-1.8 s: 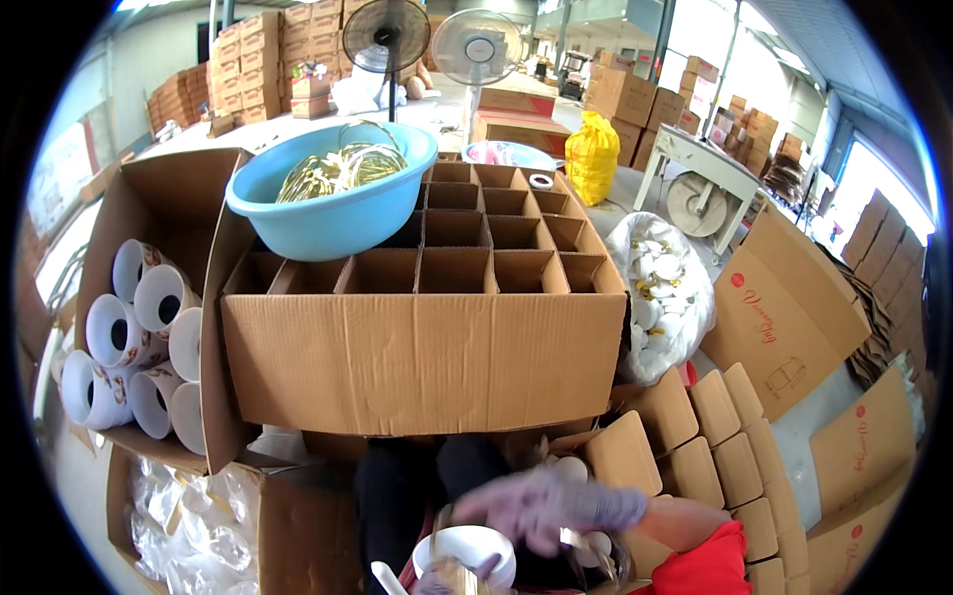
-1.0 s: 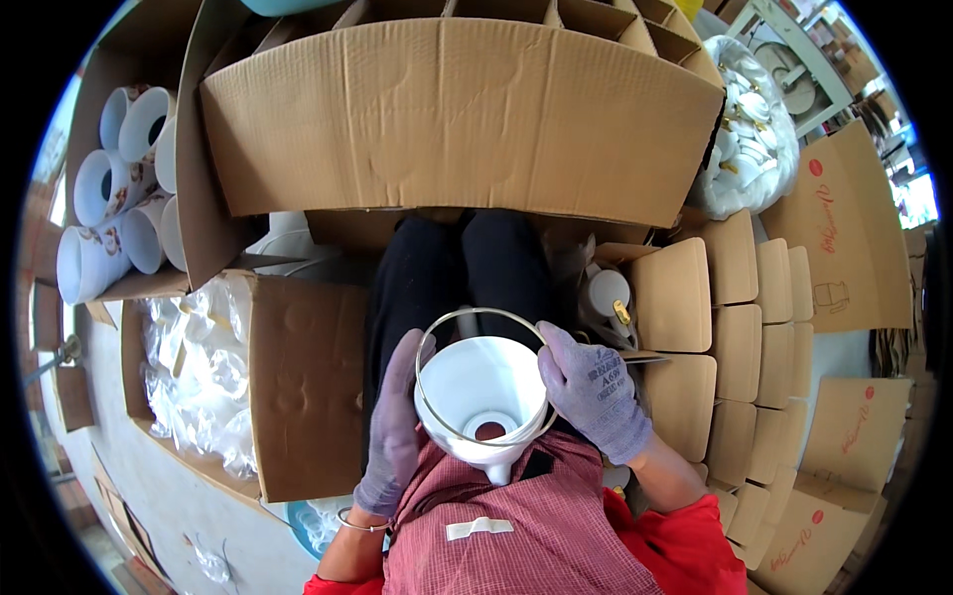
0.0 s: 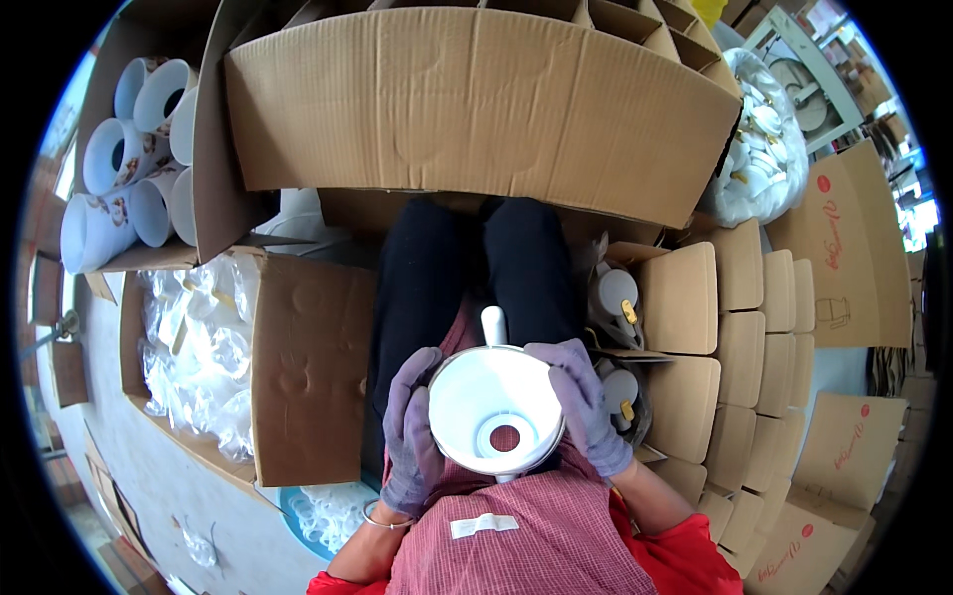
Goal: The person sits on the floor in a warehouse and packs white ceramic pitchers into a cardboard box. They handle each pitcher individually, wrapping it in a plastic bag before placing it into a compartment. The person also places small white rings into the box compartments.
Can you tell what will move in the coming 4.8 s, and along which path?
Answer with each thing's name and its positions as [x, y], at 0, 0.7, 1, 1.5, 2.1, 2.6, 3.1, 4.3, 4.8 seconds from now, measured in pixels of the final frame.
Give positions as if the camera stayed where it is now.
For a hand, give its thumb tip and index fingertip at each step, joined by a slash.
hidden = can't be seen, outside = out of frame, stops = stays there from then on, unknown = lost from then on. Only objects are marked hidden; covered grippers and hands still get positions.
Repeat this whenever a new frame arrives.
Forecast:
white pitcher body with handle and spout: [496, 412] [496, 426] [494, 439] [511, 444] [509, 425] [495, 423] [460, 325] [443, 136] [403, 163]
gold trim ring: [496, 406] [496, 423] [494, 433] [500, 435] [507, 437] [493, 424] [554, 286] hidden hidden
left hand: [435, 395]/[435, 364] [434, 385]/[459, 360] [468, 414]/[470, 370] [485, 428]/[483, 378] [468, 395]/[479, 360] [472, 438]/[440, 355] [381, 336]/[424, 291] [396, 162]/[410, 159] [396, 187]/[394, 170]
right hand: [547, 377]/[535, 352] [550, 367]/[523, 349] [520, 408]/[513, 368] [547, 382]/[527, 370] [542, 460]/[518, 449] [564, 404]/[558, 336] [587, 318]/[567, 321] outside outside

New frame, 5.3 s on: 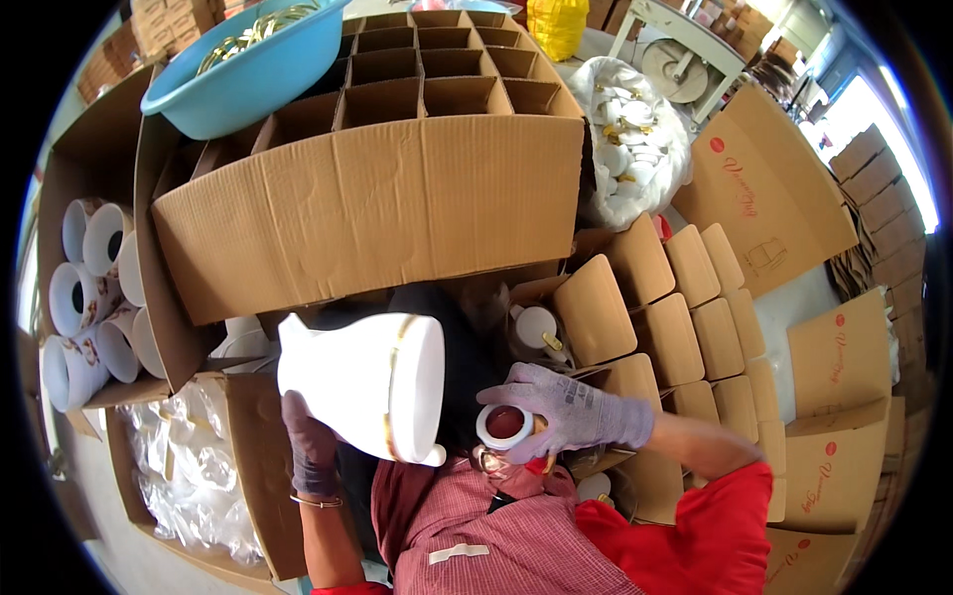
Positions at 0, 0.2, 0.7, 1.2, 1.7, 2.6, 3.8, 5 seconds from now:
white pitcher body with handle and spout: [359, 387] [384, 408] [451, 446] [438, 398] [308, 393] [266, 482] [373, 425] [390, 443]
gold trim ring: [395, 387] [446, 417] [504, 459] hidden hidden [262, 477] [430, 407] [453, 426]
shiny glass flask liner: [511, 451] [499, 455] [523, 466] [456, 365] [374, 360] [266, 438] [449, 402] hidden
white printed pitcher base shell: [133, 269] [133, 269] [133, 269] [133, 269] [133, 269] [148, 263] [463, 408] [493, 419]
left hand: [274, 391]/[305, 350] [316, 425]/[323, 365] [414, 443]/[397, 387] [458, 453]/[380, 320] [339, 447]/[257, 364] [272, 520]/[272, 482] [362, 471]/[361, 450] [380, 486]/[364, 446]
right hand: [515, 462]/[487, 393] [503, 450]/[488, 381] [543, 454]/[533, 422] [508, 372]/[484, 344] [449, 323]/[423, 319] [172, 290]/[174, 282] [495, 384]/[472, 350] [542, 426]/[514, 343]

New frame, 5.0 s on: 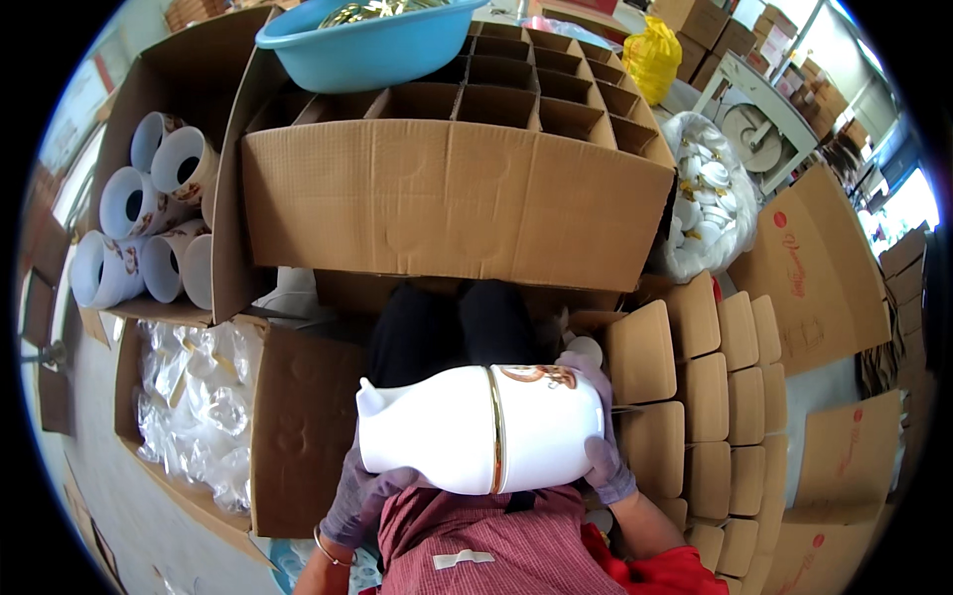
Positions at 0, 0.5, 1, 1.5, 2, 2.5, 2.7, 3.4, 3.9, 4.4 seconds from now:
white pitcher body with handle and spout: [429, 430] [430, 404] [414, 373] [405, 361] [408, 351] [382, 359] [366, 361] [335, 351] [479, 423] hidden
gold trim ring: [496, 428] [514, 393] [474, 371] [462, 360] [475, 350] [407, 360] [385, 363] [368, 358] [511, 472] hidden
white printed pitcher base shell: [551, 425] [570, 384] [539, 372] [531, 364] [534, 349] [492, 355] [467, 353] [455, 354] [528, 482] hidden
left hand: [410, 468]/[399, 427] [411, 467]/[400, 393] [388, 393]/[413, 390] [375, 378]/[395, 368] [370, 376]/[379, 365] [343, 359]/[390, 352] [330, 354]/[381, 349] [298, 389]/[302, 354] [444, 427]/[451, 391] [435, 373]/[434, 356]
right hand: [589, 444]/[578, 361] [615, 340]/[574, 302] [579, 336]/[563, 301] [572, 357]/[558, 283] [579, 363]/[566, 288] [536, 462]/[540, 292] [489, 430]/[492, 290] [518, 362]/[530, 349] [661, 253]/[657, 255] [658, 232]/[661, 235]

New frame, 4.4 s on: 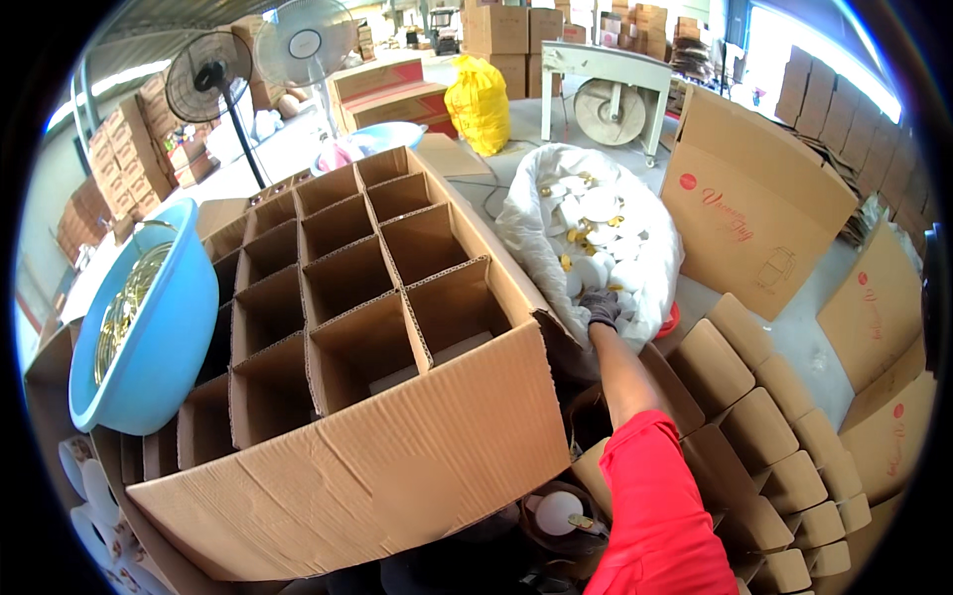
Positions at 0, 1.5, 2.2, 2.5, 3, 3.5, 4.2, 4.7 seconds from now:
clear plastic bag: hidden hidden hidden hidden hidden hidden [502, 506] [508, 582]
left hand: outside outside outside outside outside outside outside [491, 587]/[487, 528]
right hand: [585, 294]/[590, 293] outside outside outside outside outside [491, 530]/[487, 531] outside

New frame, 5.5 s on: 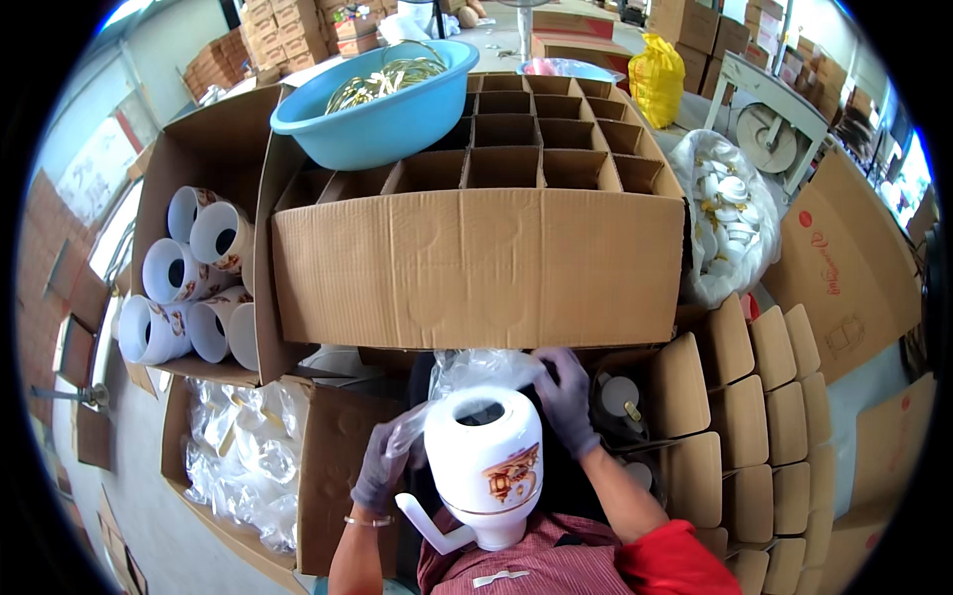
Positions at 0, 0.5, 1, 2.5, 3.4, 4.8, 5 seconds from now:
white pitcher body with handle and spout: [494, 521] [486, 523] [449, 472] outside hidden hidden hidden
gold trim ring: [491, 510] [490, 511] hidden outside hidden hidden hidden
white printed pitcher base shell: [482, 446] [470, 452] [440, 373] outside hidden hidden hidden
clear plastic bag: [469, 379] [499, 452] [454, 388] outside hidden hidden hidden
blue basin of gold rings: [375, 103] [375, 103] [375, 103] [375, 103] [375, 103] [204, 392] [212, 492]
left hand: [410, 429]/[429, 416] [407, 523]/[416, 488] [434, 510]/[390, 465] [695, 545]/[693, 563] outside [180, 531]/[186, 520] [243, 578]/[248, 569]
right hand: [537, 369]/[541, 365] [545, 550]/[534, 541] [446, 415]/[469, 419] outside/[761, 591] [659, 568]/[667, 548] [454, 341]/[434, 287] [467, 345]/[453, 312]

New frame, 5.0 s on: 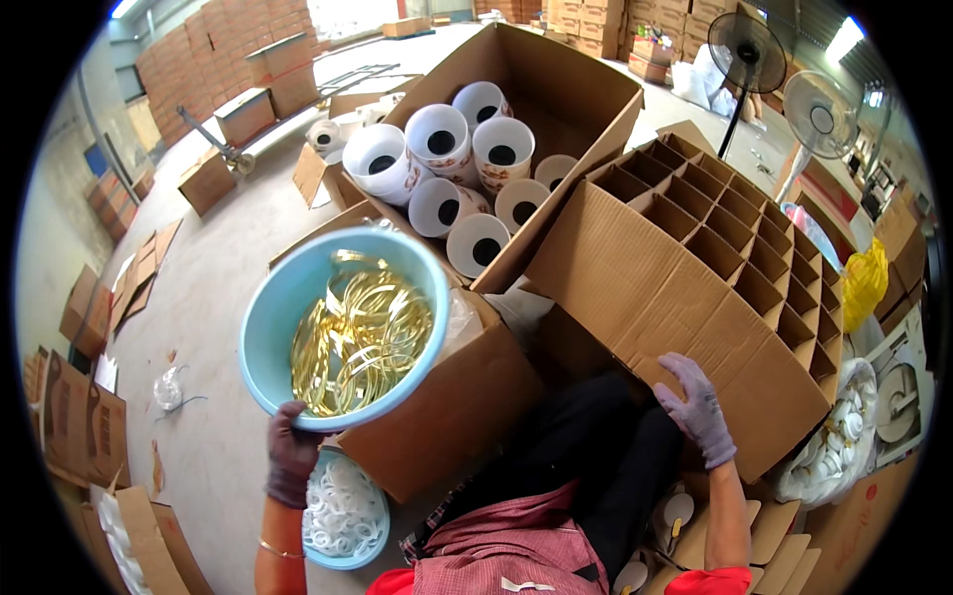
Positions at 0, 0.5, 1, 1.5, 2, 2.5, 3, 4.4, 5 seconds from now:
blue basin of gold rings: [345, 327] [420, 304] [420, 304] [420, 304] [420, 304] [420, 304] [420, 304] [420, 304] hidden
large cardboard box with dividers: [692, 297] [692, 297] [732, 307] [772, 246] [771, 225] [771, 213] [790, 225] [761, 370] [743, 339]
white foam sheet: hidden hidden hidden hidden [795, 321] [830, 282] [846, 279] hidden [861, 457]
left hand: [290, 406]/[301, 404] [600, 297]/[610, 254] [702, 293]/[693, 265] [741, 62]/[742, 57] [716, 153]/[736, 117] [728, 107]/[731, 88] [776, 36]/[757, 65] [776, 403]/[794, 381] [770, 357]/[781, 336]
right hand: [658, 391]/[666, 362] [642, 419]/[651, 404] [717, 405]/[691, 370] [831, 395]/[849, 326] [810, 286]/[811, 292] [908, 290]/[883, 254] [809, 306]/[784, 306] unknown

